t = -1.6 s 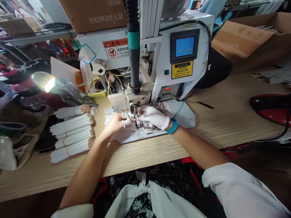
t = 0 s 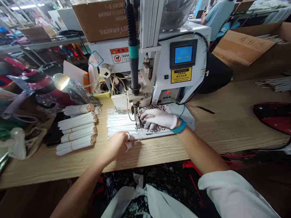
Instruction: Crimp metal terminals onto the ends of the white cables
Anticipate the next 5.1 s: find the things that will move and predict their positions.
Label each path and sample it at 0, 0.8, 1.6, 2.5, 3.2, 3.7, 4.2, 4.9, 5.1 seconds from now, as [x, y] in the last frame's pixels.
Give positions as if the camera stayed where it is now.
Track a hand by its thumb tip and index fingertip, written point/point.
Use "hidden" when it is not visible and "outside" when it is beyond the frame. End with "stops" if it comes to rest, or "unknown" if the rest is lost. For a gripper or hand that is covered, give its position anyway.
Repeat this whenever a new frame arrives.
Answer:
white cable: [127, 140] [126, 149] stops
white cable: hidden [122, 120] [124, 120] [124, 120] [124, 120] [124, 139] [127, 145] stops
left hand: [131, 142]/[132, 145] [125, 122]/[129, 124] [131, 121]/[128, 124] [132, 122]/[129, 125] [134, 122]/[128, 126] [132, 141]/[131, 144] [124, 134]/[130, 135] [124, 123]/[130, 125] [131, 122]/[130, 125]
right hand: [144, 121]/[143, 120] [142, 116]/[141, 116] [138, 119]/[138, 116] [138, 118]/[137, 115] [137, 120]/[139, 115] [149, 131]/[146, 131] [148, 120]/[145, 121] [144, 115]/[147, 118] [145, 114]/[144, 115]

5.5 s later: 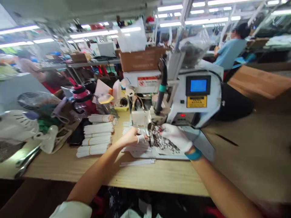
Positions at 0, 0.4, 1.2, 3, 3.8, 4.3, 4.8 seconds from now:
white cable: hidden hidden hidden [138, 135] [135, 139] stops
left hand: [150, 139]/[140, 141] [141, 137]/[141, 140] [121, 131]/[128, 134] [150, 139]/[141, 141] [139, 139]/[139, 139] [141, 145]/[142, 149] [138, 143]/[142, 146]
right hand: [161, 134]/[160, 133] [161, 137]/[159, 140] [139, 144]/[133, 143] [160, 133]/[159, 134] stops

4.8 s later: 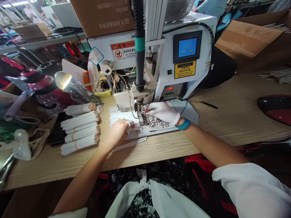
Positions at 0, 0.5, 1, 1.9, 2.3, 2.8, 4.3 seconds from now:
white cable: [126, 125] [125, 125] [125, 120] [127, 117] [127, 117] hidden [133, 148]
left hand: [127, 127]/[132, 129] [139, 128]/[136, 130] [137, 123]/[131, 126] [138, 119]/[135, 124] [139, 120]/[136, 123] unknown
right hand: [149, 113]/[147, 113] [149, 112]/[146, 111] [144, 115]/[144, 112] [141, 116]/[140, 113] [141, 116]/[138, 112] [144, 113]/[145, 110] [142, 116]/[141, 112]

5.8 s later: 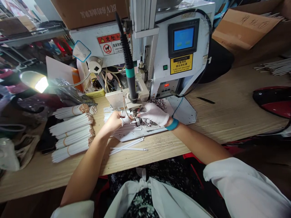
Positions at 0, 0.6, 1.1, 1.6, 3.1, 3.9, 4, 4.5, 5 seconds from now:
white cable: [122, 118] [124, 125] [126, 143] stops
white cable: hidden hidden hidden hidden [115, 125] [121, 118] stops
left hand: [133, 120]/[130, 123] [140, 128]/[132, 131] [132, 151]/[130, 151] [147, 151]/[142, 157] [131, 123]/[125, 127] [131, 120]/[126, 123] [132, 120]/[127, 123] [135, 120]/[132, 122] [134, 120]/[131, 122]
right hand: [137, 116]/[135, 111] [136, 132]/[140, 134] [168, 135]/[180, 136] [143, 144]/[145, 149] [141, 111]/[143, 111] [136, 117]/[136, 112] [136, 116]/[135, 113] [136, 115]/[137, 113] [134, 118]/[137, 112]

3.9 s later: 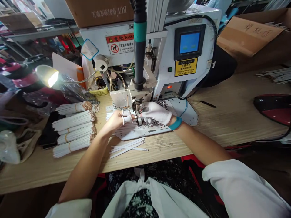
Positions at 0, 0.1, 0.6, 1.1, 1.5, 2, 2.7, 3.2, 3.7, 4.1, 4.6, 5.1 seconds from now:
white cable: [124, 117] [124, 117] [125, 116] [125, 117] [125, 117] [131, 138] [128, 140] stops
left hand: [133, 119]/[128, 122] [134, 119]/[129, 122] [137, 119]/[134, 121] [136, 119]/[133, 121] [137, 120]/[133, 123] [133, 142]/[133, 140] [128, 119]/[130, 121] [126, 119]/[130, 121] [129, 119]/[132, 120] [137, 120]/[133, 122] stops
right hand: [139, 116]/[138, 112] [138, 116]/[137, 112] [139, 115]/[140, 112] [136, 117]/[140, 112] [139, 114]/[141, 111] [148, 112]/[146, 113] [149, 106]/[145, 108] [145, 107]/[146, 108] [143, 114]/[141, 111] [139, 116]/[138, 113] stops

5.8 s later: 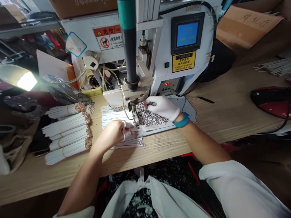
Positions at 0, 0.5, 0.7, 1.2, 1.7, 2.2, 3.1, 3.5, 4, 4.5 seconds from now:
white cable: [126, 130] [125, 141] stops
white cable: hidden [122, 123] [121, 123] [119, 120] [119, 120] [119, 119] [120, 117] stops
left hand: [129, 132]/[129, 133] [124, 125]/[126, 127] [124, 124]/[127, 125] [134, 121]/[127, 124] [134, 122]/[127, 124] [131, 121]/[125, 124] [133, 120]/[130, 123] stops

